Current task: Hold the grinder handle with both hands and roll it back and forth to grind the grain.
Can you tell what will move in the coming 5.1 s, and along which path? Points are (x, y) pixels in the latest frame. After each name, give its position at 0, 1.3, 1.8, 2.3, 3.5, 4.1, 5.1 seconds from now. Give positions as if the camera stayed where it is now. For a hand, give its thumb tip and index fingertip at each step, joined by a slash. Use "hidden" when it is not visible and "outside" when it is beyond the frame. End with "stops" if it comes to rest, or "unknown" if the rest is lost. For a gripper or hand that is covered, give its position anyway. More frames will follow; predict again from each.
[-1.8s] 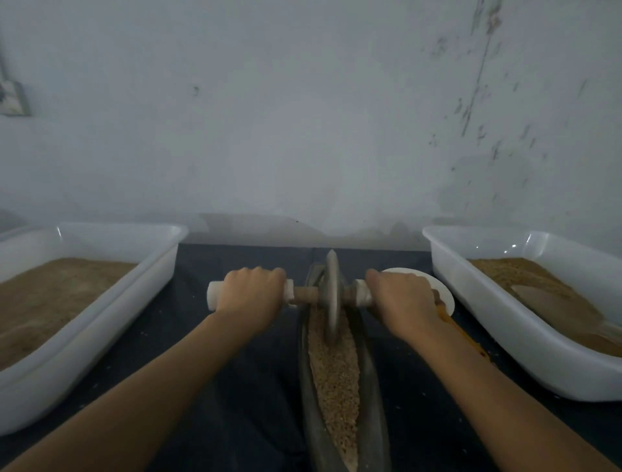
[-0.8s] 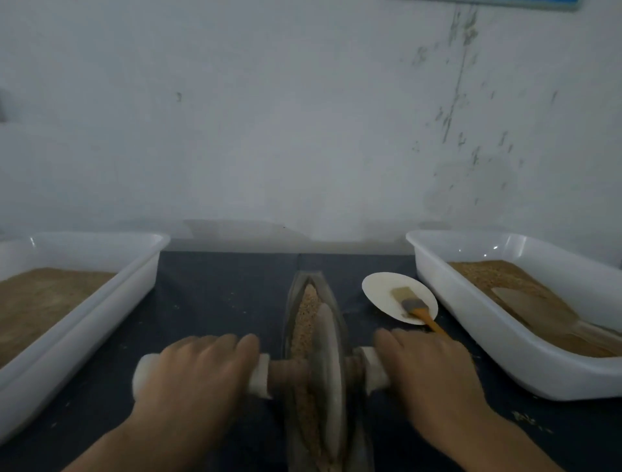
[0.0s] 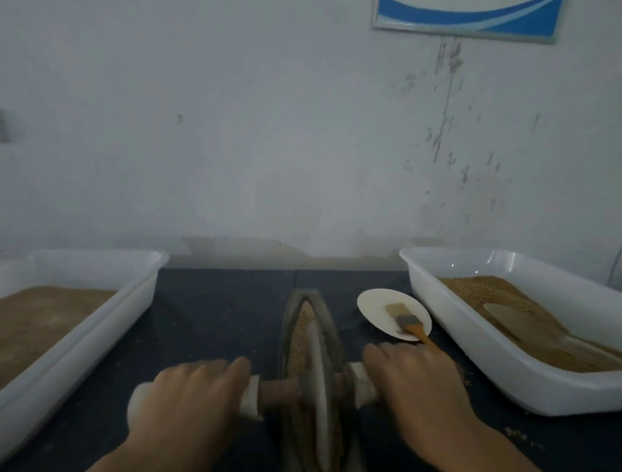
metal grinding wheel with white handles: (319, 389) (307, 328) (320, 375) (321, 379) (319, 334) (328, 386) (318, 331)
left hand: (255, 396)/(243, 385) (257, 334)/(251, 326) (255, 378)/(248, 366) (250, 387)/(240, 373) (255, 333)/(250, 324) (231, 417)/(238, 386) (258, 329)/(256, 319)
right hand: (381, 417)/(377, 386) (348, 318)/(345, 311) (371, 407)/(366, 375) (360, 391)/(358, 371) (351, 338)/(356, 328) (370, 413)/(377, 382) (350, 337)/(351, 319)

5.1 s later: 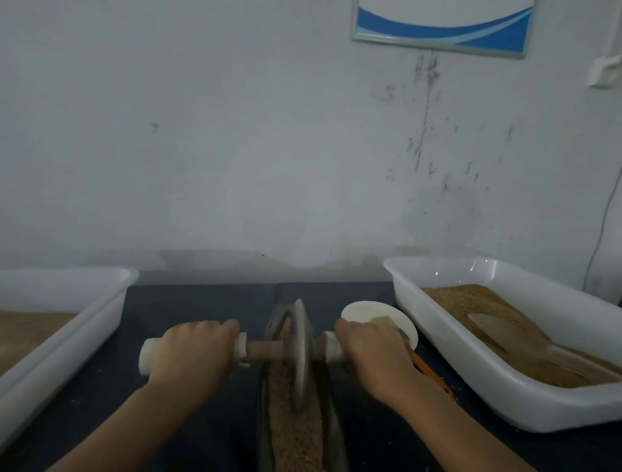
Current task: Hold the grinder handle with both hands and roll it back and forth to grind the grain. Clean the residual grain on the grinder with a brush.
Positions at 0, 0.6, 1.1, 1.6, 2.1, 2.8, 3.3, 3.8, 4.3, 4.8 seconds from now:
metal grinding wheel with white handles: (300, 351) (303, 383) (307, 428) (299, 348) (304, 384) (281, 378) (282, 379) (263, 359) (273, 376) (277, 389)
orange-handled brush: (413, 356) (413, 356) (413, 356) (413, 356) (413, 356) (406, 353) (352, 320) (310, 310) (303, 323) (299, 318)
left hand: (235, 352)/(233, 342) (234, 380)/(230, 367) (224, 441)/(203, 437) (236, 351)/(234, 342) (236, 381)/(231, 374) (223, 401)/(206, 410) (224, 403)/(210, 404) (214, 395)/(205, 397) (220, 407)/(203, 411) (216, 424)/(207, 419)
right hand: (334, 357)/(335, 337) (347, 388)/(346, 375) (382, 439)/(372, 417) (336, 346)/(342, 335) (341, 398)/(341, 364) (418, 359)/(417, 352) (396, 338)/(380, 318) (358, 303)/(346, 302) (339, 303)/(332, 308) (336, 290)/(339, 308)

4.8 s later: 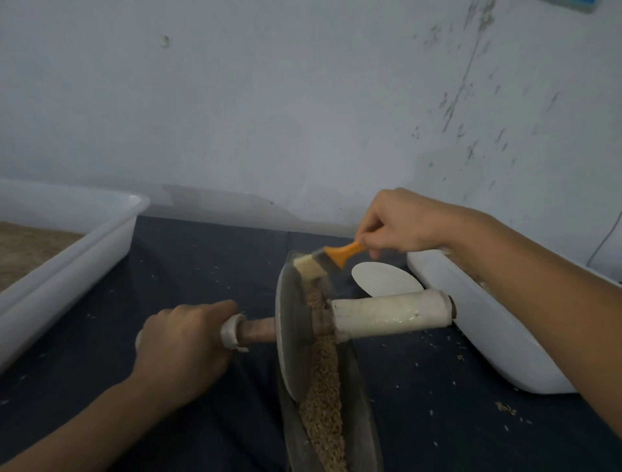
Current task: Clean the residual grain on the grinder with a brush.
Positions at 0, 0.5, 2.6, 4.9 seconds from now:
metal grinding wheel with white handles: (294, 327) (297, 329) hidden (285, 292)
orange-handled brush: (337, 256) (334, 268) hidden outside
right hand: (364, 238)/(365, 257) (356, 253)/(345, 262) unknown

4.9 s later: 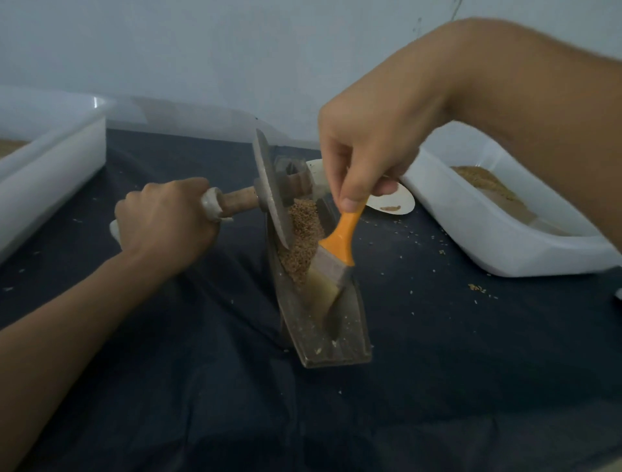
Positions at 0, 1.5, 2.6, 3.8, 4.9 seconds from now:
metal grinding wheel with white handles: (273, 190) (246, 163) (254, 166) (258, 172) (252, 173)
orange-handled brush: (339, 245) (308, 174) (325, 183) (326, 200) (459, 153)
left hand: (218, 211)/(198, 216) (198, 190)/(183, 197) (206, 192)/(187, 201) (208, 200)/(192, 210) (207, 200)/(190, 210)
right hand: (344, 206)/(358, 202) (340, 165)/(341, 177) (349, 164)/(348, 184) (346, 183)/(359, 204) (506, 144)/(487, 138)

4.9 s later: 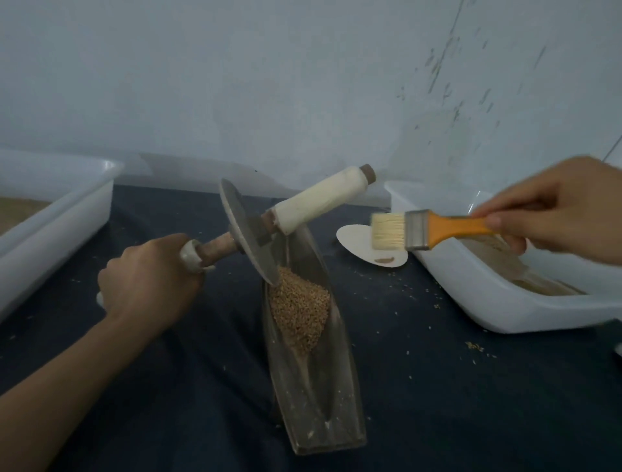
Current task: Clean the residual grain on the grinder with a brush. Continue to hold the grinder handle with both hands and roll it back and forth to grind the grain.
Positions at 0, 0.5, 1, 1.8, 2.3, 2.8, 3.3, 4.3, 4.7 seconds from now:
metal grinding wheel with white handles: (249, 234) (260, 243) (293, 263) (305, 282) (299, 248) (310, 289) (310, 289) (300, 269) (311, 288)
orange-handled brush: (439, 228) (385, 248) stops
left hand: (204, 261)/(186, 271) (212, 263)/(192, 275) (219, 278)/(212, 276) (228, 280)/(223, 276) (233, 246)/(233, 238) (226, 291)/(226, 278) (231, 286)/(228, 276) (236, 269)/(230, 265) (232, 285)/(229, 277)
right hand: (482, 217)/(464, 212) (391, 266)/(385, 245) (357, 277)/(365, 210) (348, 291)/(351, 279) (337, 263)/(339, 250) (351, 305)/(358, 287) (357, 305)/(359, 290) (353, 279)/(348, 259) (364, 305)/(370, 293)

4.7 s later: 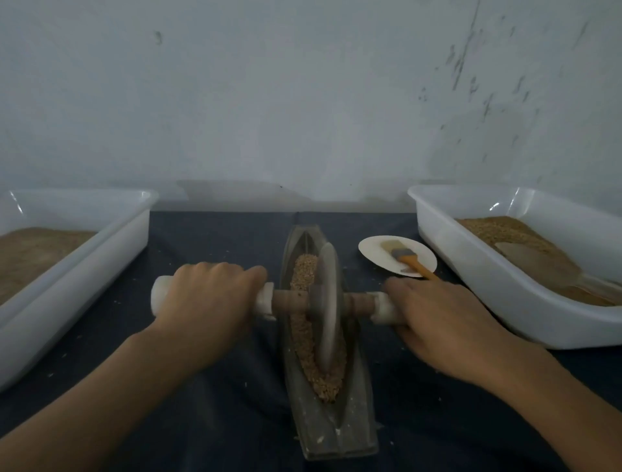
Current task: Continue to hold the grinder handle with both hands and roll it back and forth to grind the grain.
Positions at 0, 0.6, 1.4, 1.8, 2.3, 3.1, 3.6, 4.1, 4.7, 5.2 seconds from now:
metal grinding wheel with white handles: (328, 304) (323, 272) (317, 282) (312, 267) (317, 306) (322, 303) (320, 300) (303, 259) (309, 269) (314, 312)
left hand: (251, 303)/(246, 296) (260, 263)/(261, 258) (257, 272)/(256, 268) (256, 270)/(253, 263) (251, 311)/(243, 303) (253, 300)/(249, 290) (250, 303)/(248, 291) (255, 265)/(250, 266) (258, 272)/(251, 270) (252, 322)/(242, 310)
right hand: (384, 320)/(389, 308) (359, 286)/(371, 281) (361, 294)/(373, 289) (352, 272)/(364, 264) (389, 333)/(391, 310) (373, 325)/(385, 311) (372, 320)/(382, 305) (349, 260)/(357, 249) (345, 271)/(359, 262) (386, 337)/(384, 310)

